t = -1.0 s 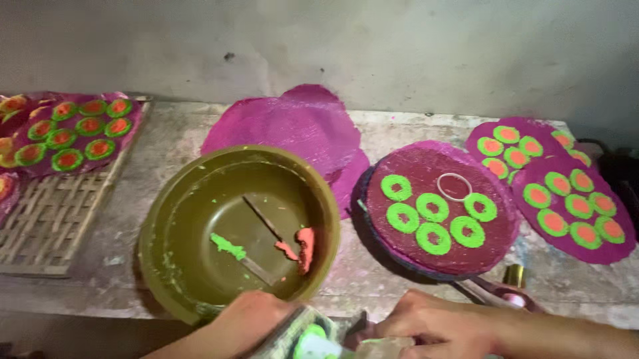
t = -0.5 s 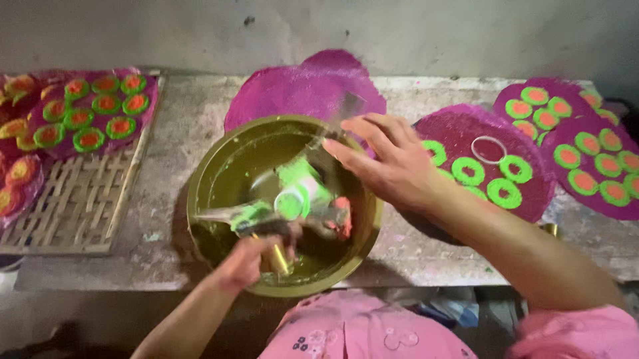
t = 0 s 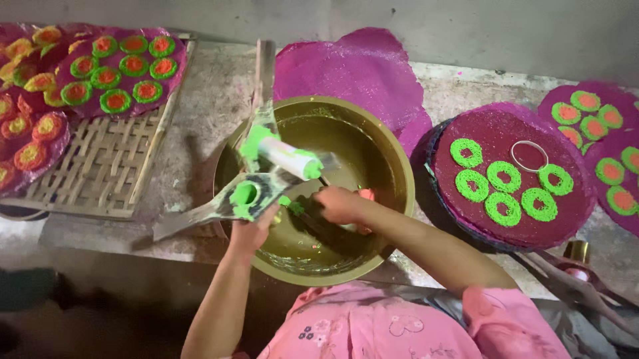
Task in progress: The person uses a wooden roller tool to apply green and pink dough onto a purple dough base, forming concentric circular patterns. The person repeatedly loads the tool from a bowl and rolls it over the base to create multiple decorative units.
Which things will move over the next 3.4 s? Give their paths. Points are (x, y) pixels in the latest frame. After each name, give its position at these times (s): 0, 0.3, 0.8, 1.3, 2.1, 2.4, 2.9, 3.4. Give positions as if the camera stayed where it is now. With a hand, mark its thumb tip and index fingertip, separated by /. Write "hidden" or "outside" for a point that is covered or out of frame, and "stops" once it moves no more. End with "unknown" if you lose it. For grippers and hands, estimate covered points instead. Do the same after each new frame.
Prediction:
wooden dough press with white plunger: (255, 183) (277, 185) (252, 172) (247, 172) (276, 155) (312, 170) (298, 165) (290, 169)
flat spatula with green dough: (306, 217) (311, 214) (321, 208) (337, 192) (314, 191) (305, 175) (287, 144) (300, 155)
left hand: (279, 201)/(277, 186) (298, 213)/(299, 202) (271, 177)/(247, 151) (263, 183)/(230, 150) (283, 170)/(246, 130) (303, 180)/(294, 135) (302, 175)/(287, 150) (303, 181)/(291, 152)
right hand: (309, 218)/(305, 206) (287, 214)/(290, 209) (332, 217)/(329, 209) (350, 215)/(352, 201) (346, 204)/(337, 206) (351, 204)/(343, 191) (337, 200)/(316, 158) (338, 189)/(331, 199)

